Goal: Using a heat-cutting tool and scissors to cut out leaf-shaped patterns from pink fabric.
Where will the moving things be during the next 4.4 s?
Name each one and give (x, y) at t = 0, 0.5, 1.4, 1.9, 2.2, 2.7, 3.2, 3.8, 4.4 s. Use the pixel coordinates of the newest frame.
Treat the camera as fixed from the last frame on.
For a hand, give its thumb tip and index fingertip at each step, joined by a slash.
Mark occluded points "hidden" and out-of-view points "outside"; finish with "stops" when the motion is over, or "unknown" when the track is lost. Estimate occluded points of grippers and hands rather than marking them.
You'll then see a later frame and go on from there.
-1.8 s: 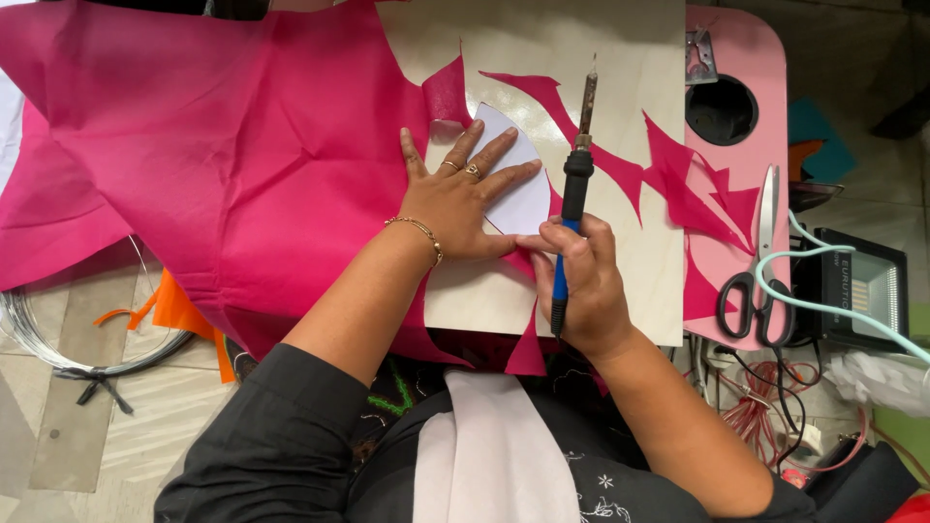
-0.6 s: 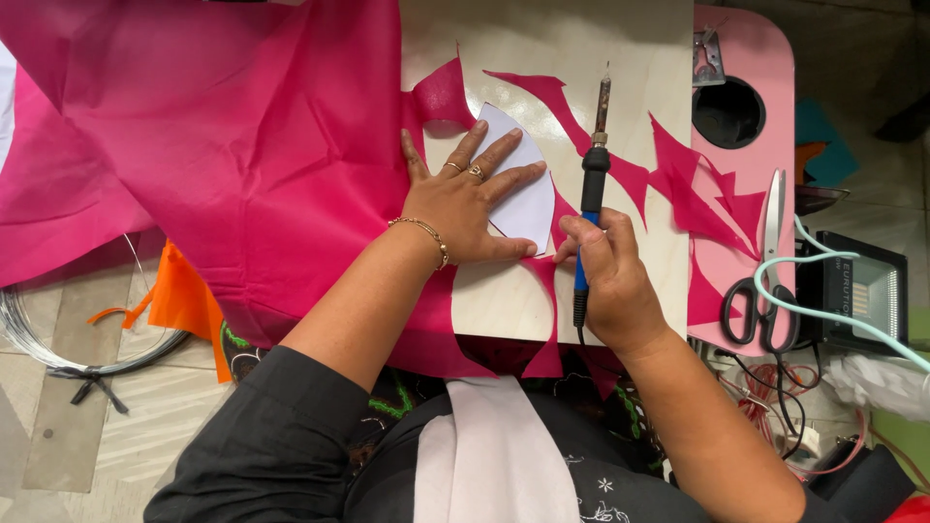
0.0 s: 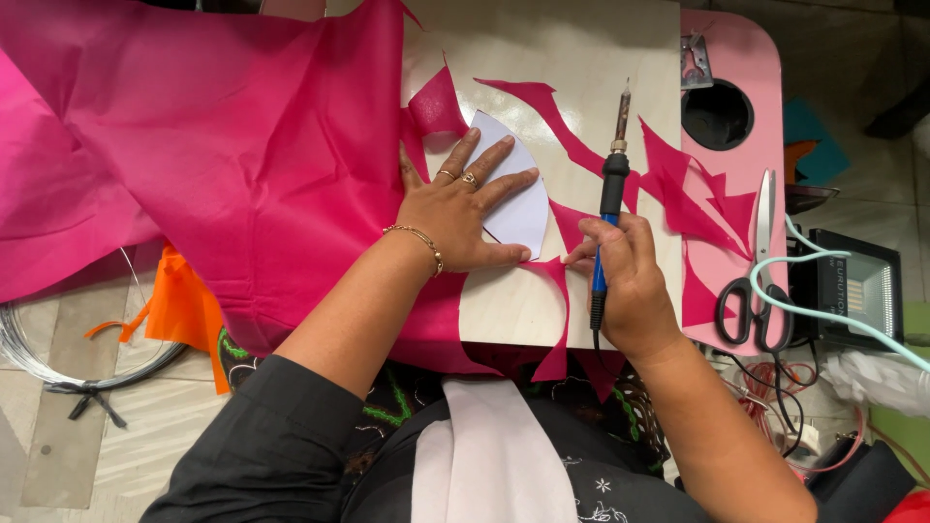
blue and black soldering iron: (610, 203) (627, 168) (619, 160) (654, 161) (642, 222) (752, 113) (713, 93) (703, 108) (694, 110)
forked pink fabric scrap: (554, 270) (521, 276) (534, 269) (555, 262) (522, 299) stops
left hand: (530, 253)/(532, 179) (528, 256)/(533, 188) (519, 253)/(530, 201) (520, 252)/(534, 199) (518, 248)/(529, 195) (494, 250)/(502, 195) (485, 260)/(487, 201) (482, 255)/(479, 193) (435, 212)/(421, 162)
right hand: (582, 252)/(578, 226) (554, 206)/(599, 171) (566, 207)/(589, 166) (596, 209)/(619, 166) (586, 258)/(611, 225) (740, 158)/(733, 140) (730, 129)/(708, 124) (744, 159)/(694, 119) (500, 216)/(548, 138)

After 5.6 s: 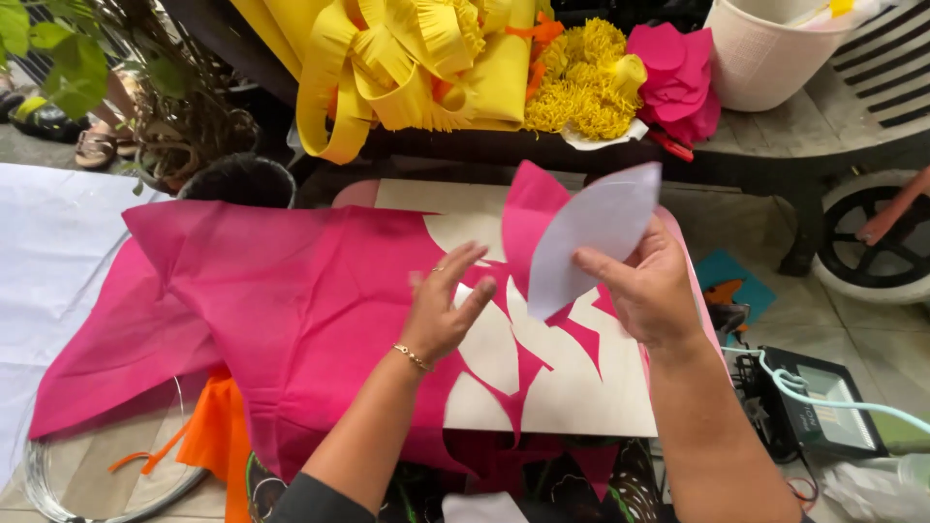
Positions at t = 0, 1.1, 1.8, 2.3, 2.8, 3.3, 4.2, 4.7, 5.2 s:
black-handled scissors: (692, 341) (692, 341) (692, 341) (692, 341) (692, 341) (692, 341) (694, 370) (680, 428) (526, 442)
white leaf-shaped paper template: (589, 235) (445, 275) (432, 317) (444, 296) (543, 327) (569, 399) (381, 479) outside outside
large pink fabric sheet: (276, 320) (276, 320) (276, 320) (276, 320) (280, 319) (303, 305) (312, 334) (305, 323) (305, 330)
pink leaf-shaped fabric cutout: (532, 225) (496, 248) (654, 45) hidden hidden hidden hidden hidden hidden
left hand: (488, 282)/(484, 252) (430, 239)/(428, 234) (419, 288)/(417, 303) (415, 263)/(428, 269) (434, 369)/(420, 330) (468, 319)/(446, 284) (352, 463)/(365, 461) (403, 463)/(416, 492) (423, 450)/(424, 498)
right hand: (574, 256)/(599, 216) (496, 250)/(478, 201) (677, 40)/(702, 23) (446, 304)/(455, 261) (547, 344)/(552, 325) (583, 423)/(577, 406) (680, 394)/(706, 381) (680, 482)/(683, 420) (546, 444)/(511, 458)

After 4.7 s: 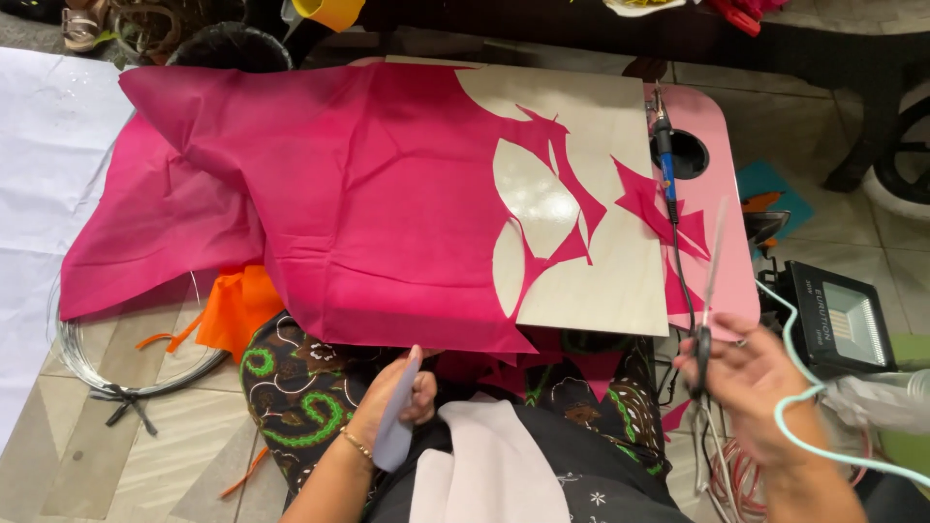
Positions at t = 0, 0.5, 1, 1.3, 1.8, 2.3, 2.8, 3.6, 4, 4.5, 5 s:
black-handled scissors: (705, 325) (543, 328) (530, 278) (537, 246) (519, 182) (581, 175) (634, 354) (661, 305) (616, 324) (608, 349) (732, 264)
white leaf-shaped paper template: (397, 414) (423, 405) (415, 416) (416, 419) (415, 424) (403, 422) (386, 400) (400, 403) (403, 400) (403, 402) (465, 379)
long curved pink fabric strip: (570, 177) (570, 177) (570, 177) (570, 177) (570, 177) (548, 160) hidden hidden hidden hidden hidden
left hand: (416, 348)/(429, 374) (436, 336)/(437, 379) (435, 348)/(438, 400) (435, 352)/(438, 411) (436, 363)/(437, 422) (425, 353)/(430, 408) (405, 325)/(419, 378) (415, 326)/(427, 379) (417, 321)/(430, 372) (421, 325)/(423, 367) (482, 316)/(507, 349)
right hand: (697, 376)/(708, 318) (564, 331)/(525, 345) (517, 275)/(524, 304) (535, 220)/(522, 263) (499, 158)/(510, 206) (549, 191)/(574, 200) (660, 381)/(639, 371) (644, 329)/(648, 330) (606, 357)/(614, 355) (643, 385)/(619, 354) (715, 295)/(732, 279)

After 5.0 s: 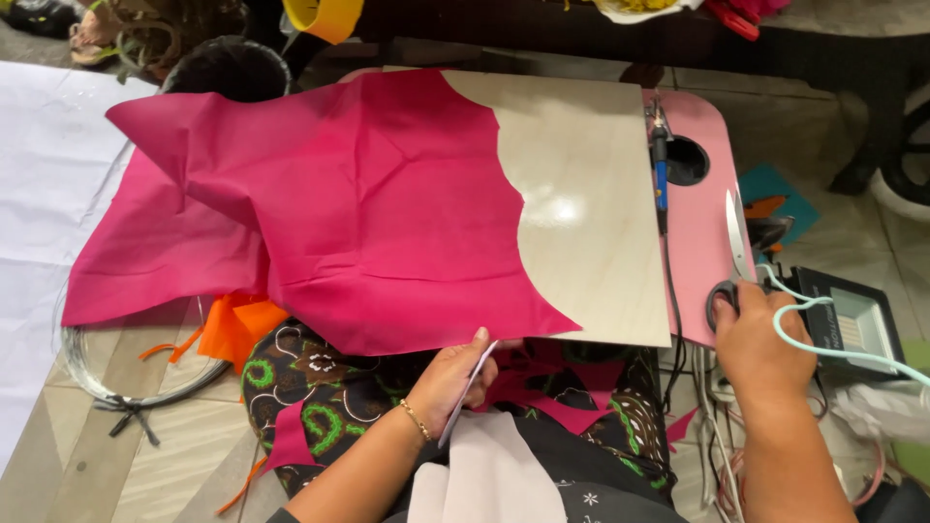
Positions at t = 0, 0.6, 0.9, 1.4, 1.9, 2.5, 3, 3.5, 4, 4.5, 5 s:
white leaf-shaped paper template: (466, 392) (532, 356) (507, 278) (484, 245) (584, 224) (614, 220) (631, 265) (616, 315) (611, 316) (591, 264) (589, 282)
large pink fabric sheet: (327, 215) (308, 213) (309, 224) (326, 211) (341, 207) (334, 190) (337, 238) (352, 262) (355, 248) (331, 220) (336, 223)
left hand: (484, 327)/(509, 360) (502, 291)/(495, 323) (268, 292)/(278, 285) (264, 259)/(298, 258) (110, 227)/(144, 230) (52, 220)/(92, 220) (43, 279)/(55, 281) outside/(41, 305) outside/(12, 271) (80, 288)/(84, 270) (265, 255)/(205, 213)
right hand: (722, 304)/(739, 287) (545, 384)/(552, 322) (513, 270)/(537, 251) (481, 234)/(496, 219) (583, 203)/(606, 189) (619, 203)/(631, 182) (629, 264)/(632, 235) (614, 319)/(622, 282) (618, 304)/(619, 281) (604, 252)/(616, 233) (602, 266)/(610, 256)

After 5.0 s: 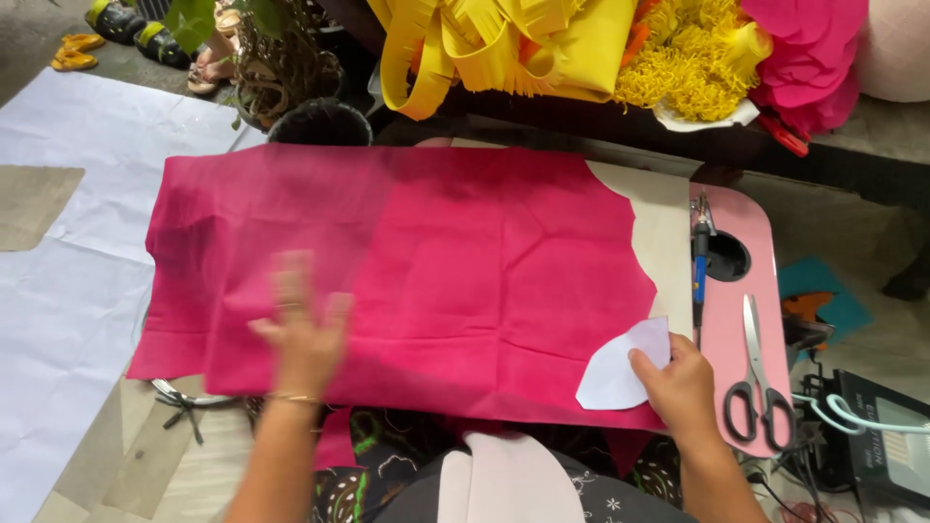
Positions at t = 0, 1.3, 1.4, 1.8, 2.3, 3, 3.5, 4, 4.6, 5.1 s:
white leaf-shaped paper template: (623, 366) (633, 364) (630, 361) (635, 361) (595, 317) (576, 310) (576, 310) (579, 312) (581, 319) (584, 321)
large pink fabric sheet: (400, 279) (412, 236) (414, 227) (392, 226) (402, 230) (440, 230) stops
left hand: (339, 302)/(299, 263) (503, 289)/(500, 251) (512, 305)/(509, 267) (494, 312)/(505, 274) (489, 321)/(509, 295) (513, 330)/(523, 291) (412, 252)/(380, 226) (590, 348)/(587, 296) (595, 366)/(591, 303) (587, 350)/(590, 301)
right hand: (637, 354)/(646, 343) (632, 347)/(649, 343) (632, 345)/(653, 340) (641, 349)/(667, 342) (591, 305)/(600, 269) (617, 362)/(616, 339) (622, 363)/(616, 347) (616, 361)/(622, 343) (626, 371)/(632, 352) (620, 379)/(635, 352)

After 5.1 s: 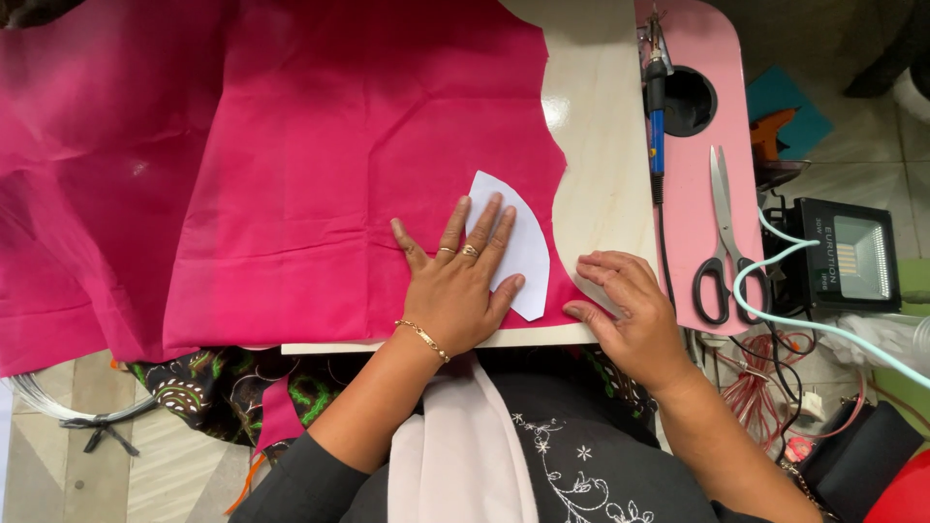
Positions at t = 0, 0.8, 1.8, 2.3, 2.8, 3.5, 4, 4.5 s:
blue and black soldering iron: (655, 113) (655, 113) (655, 113) (656, 112) (658, 112) (699, 173) (634, 264) (620, 257)
left hand: (519, 278)/(512, 212) (522, 289)/(499, 210) (522, 288)/(499, 211) (526, 288)/(502, 211) (525, 284)/(505, 209) (532, 290)/(518, 217) (538, 310)/(525, 216) (542, 308)/(537, 214)
right hand: (563, 305)/(576, 269) (650, 255)/(657, 246) (758, 234)/(757, 228) (688, 144)/(653, 130) (674, 140)/(657, 139) (672, 199)/(697, 195) (584, 297)/(633, 284) (571, 299)/(615, 278)

